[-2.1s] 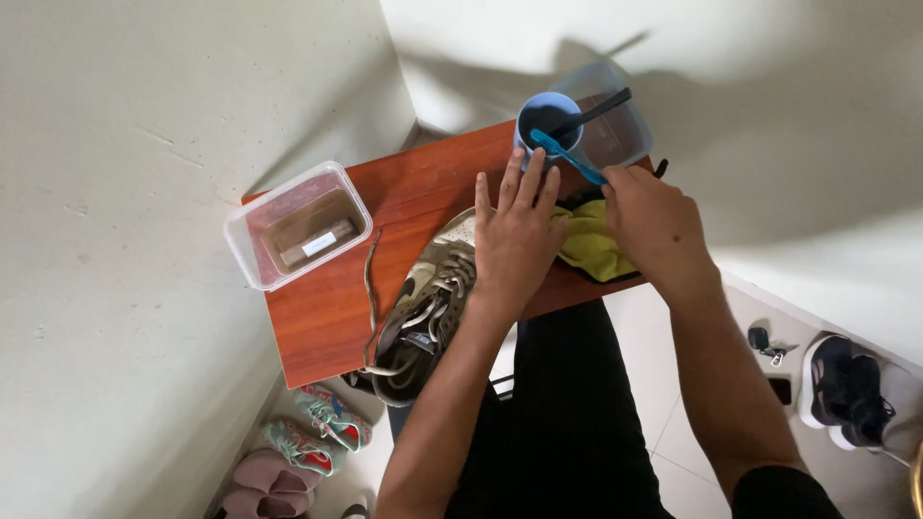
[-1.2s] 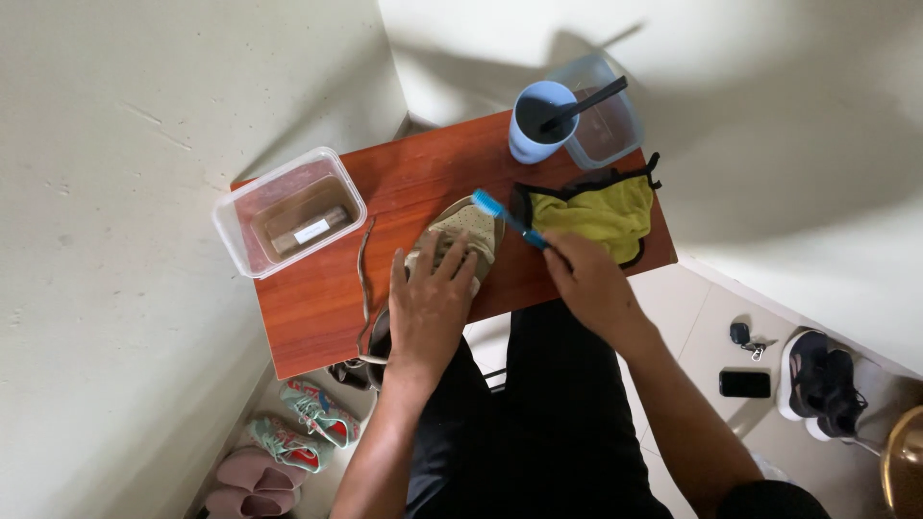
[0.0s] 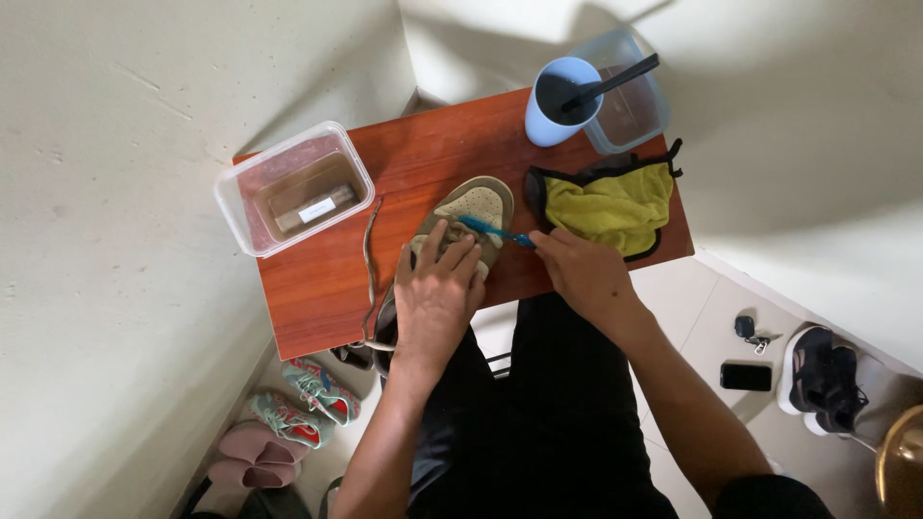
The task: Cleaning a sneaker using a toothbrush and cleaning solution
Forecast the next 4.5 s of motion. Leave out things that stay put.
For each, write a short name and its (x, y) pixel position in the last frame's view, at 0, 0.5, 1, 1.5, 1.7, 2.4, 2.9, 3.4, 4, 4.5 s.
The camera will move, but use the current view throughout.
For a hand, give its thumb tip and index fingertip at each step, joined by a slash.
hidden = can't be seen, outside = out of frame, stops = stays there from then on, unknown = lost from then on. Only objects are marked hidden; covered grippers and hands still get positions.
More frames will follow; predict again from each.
blue toothbrush: (516, 238) (511, 237) (523, 238) (535, 248) (513, 236) (526, 245) (521, 251) (518, 245) (504, 234) (523, 236)
right hand: (546, 249)/(524, 235) (534, 247)/(521, 243) (548, 245)/(538, 244) (565, 256)/(552, 249) (538, 241)/(527, 237) (551, 257)/(540, 245) (526, 265)/(528, 250) (532, 264)/(532, 246) (523, 244)/(518, 237) (541, 251)/(541, 238)

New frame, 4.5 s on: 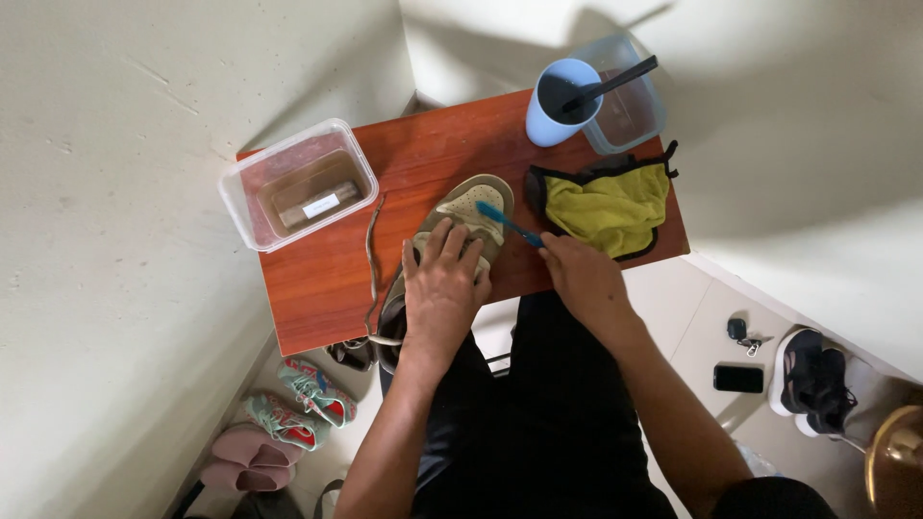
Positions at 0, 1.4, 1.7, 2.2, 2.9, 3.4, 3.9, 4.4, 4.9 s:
blue toothbrush: (525, 235) (517, 218) (531, 256) (525, 249) (533, 239) (534, 229) (521, 239) (515, 247) (518, 255)
right hand: (542, 250)/(542, 238) (526, 239)/(529, 225) (539, 273)/(541, 262) (536, 266)/(540, 254) (543, 259)/(542, 249) (542, 237)/(537, 229) (517, 261)/(506, 274) (507, 266)/(495, 281) (509, 272)/(492, 286)

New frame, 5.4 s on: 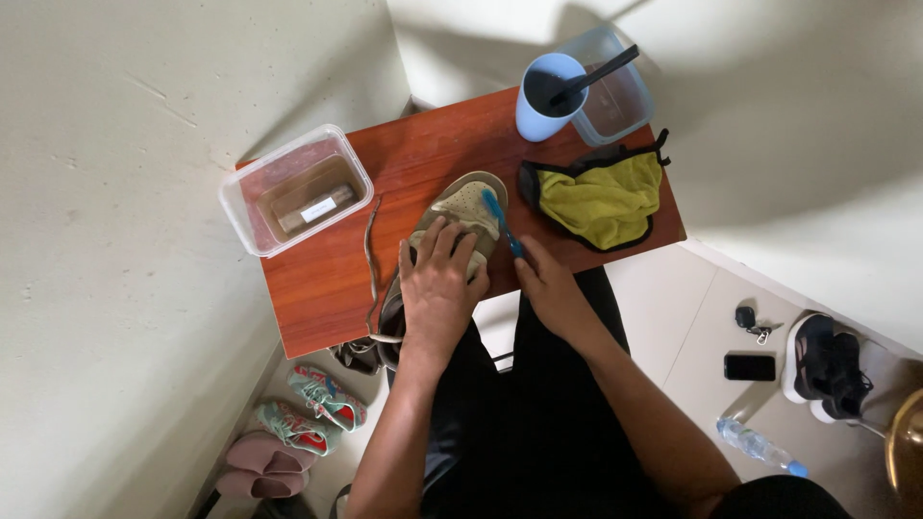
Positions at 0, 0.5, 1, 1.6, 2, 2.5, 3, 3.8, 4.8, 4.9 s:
blue toothbrush: (511, 239) (512, 242) (510, 207) (528, 248) (511, 210) (525, 252) (536, 265) (532, 256) (496, 227) (510, 234)
right hand: (517, 251)/(523, 232) (532, 252)/(518, 231) (523, 225)/(519, 201) (543, 269)/(538, 241) (527, 230)/(520, 203) (543, 268)/(533, 245) (549, 285)/(544, 263) (548, 267)/(541, 250) (511, 240)/(504, 223) (527, 244)/(521, 236)

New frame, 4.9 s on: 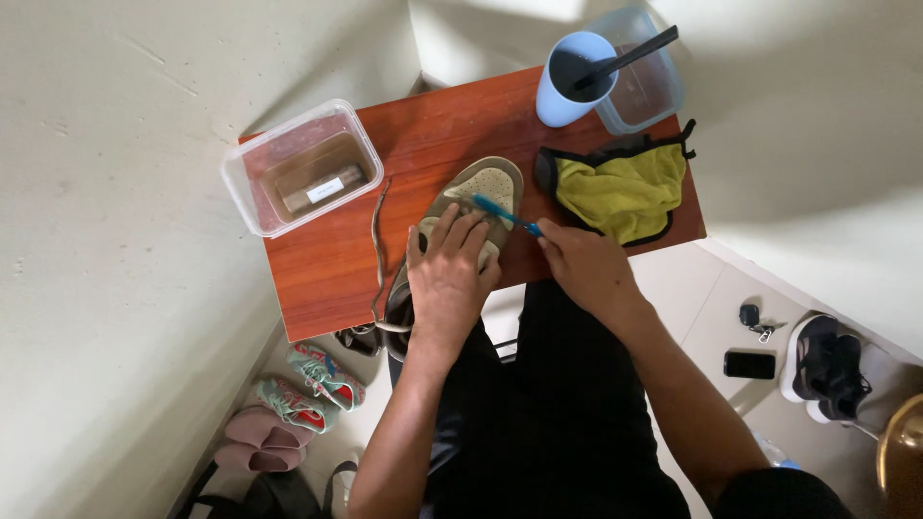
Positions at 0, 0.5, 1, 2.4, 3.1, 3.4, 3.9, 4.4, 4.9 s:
blue toothbrush: (525, 225) (508, 202) (518, 208) (529, 213) (538, 229) (538, 226) (549, 244) (520, 206) (528, 224)
right hand: (543, 237)/(536, 227) (517, 216)/(522, 219) (528, 224)/(531, 216) (538, 232)/(542, 220) (549, 249)/(554, 237) (547, 245)/(550, 229) (558, 259)/(562, 251) (530, 227)/(534, 210) (538, 244)/(540, 226)

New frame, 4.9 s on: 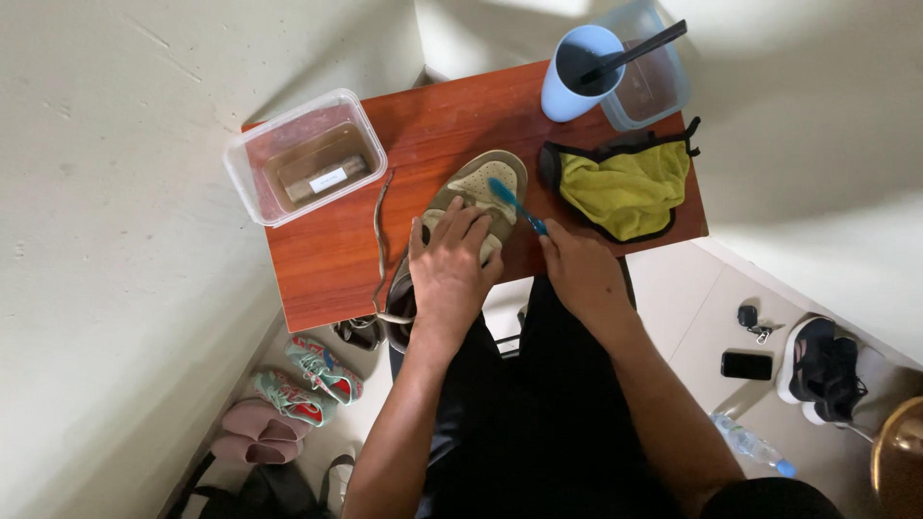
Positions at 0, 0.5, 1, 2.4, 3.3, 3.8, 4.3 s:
blue toothbrush: (531, 219) (549, 233) (518, 213) (543, 184) (543, 235) (532, 179) (535, 240)
right hand: (541, 239)/(543, 222) (569, 242)/(566, 233) (536, 225)/(532, 216) (551, 194)/(552, 218) (543, 255)/(527, 280) (542, 201)/(529, 203) (526, 259)/(514, 272)

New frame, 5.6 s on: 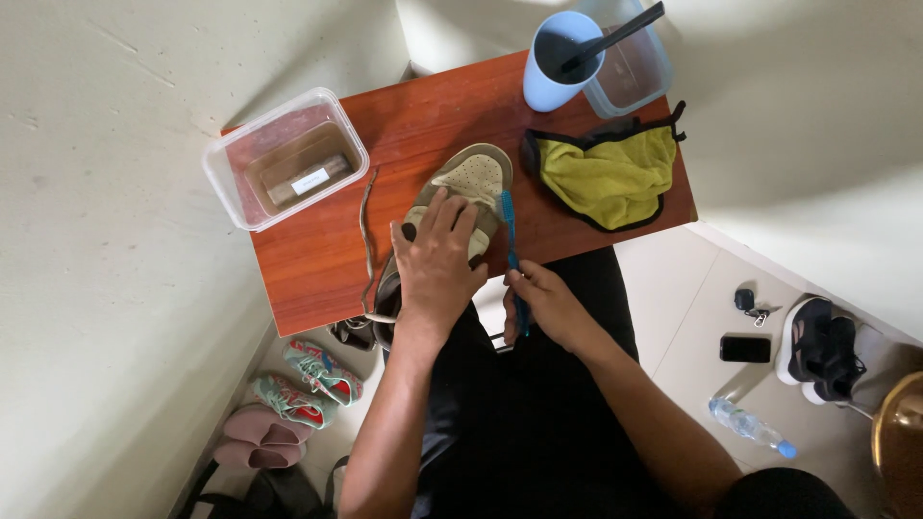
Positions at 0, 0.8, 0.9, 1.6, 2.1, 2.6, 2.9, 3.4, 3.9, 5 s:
blue toothbrush: (512, 252) (510, 250) (513, 250) (521, 239) (512, 224) (510, 222) (529, 245) (516, 193) (521, 210) (532, 221)
beige and brown sneaker: (437, 242) (416, 238) (414, 237) (430, 239) stops
left hand: (480, 268)/(476, 211) (425, 250)/(427, 188) (422, 248)/(423, 184) (462, 262)/(466, 208) (473, 255)/(468, 215) (482, 256)/(470, 207) (480, 252)/(471, 208) (482, 250)/(471, 210) (486, 253)/(473, 209) (481, 236)/(466, 216)
right hand: (507, 273)/(496, 283) (506, 269)/(496, 282) (509, 268)/(499, 281) (532, 262)/(529, 239) (528, 243)/(521, 215) (525, 241)/(515, 212) (540, 265)/(536, 238) (527, 213)/(528, 187) (533, 228)/(527, 202) (554, 228)/(545, 212)

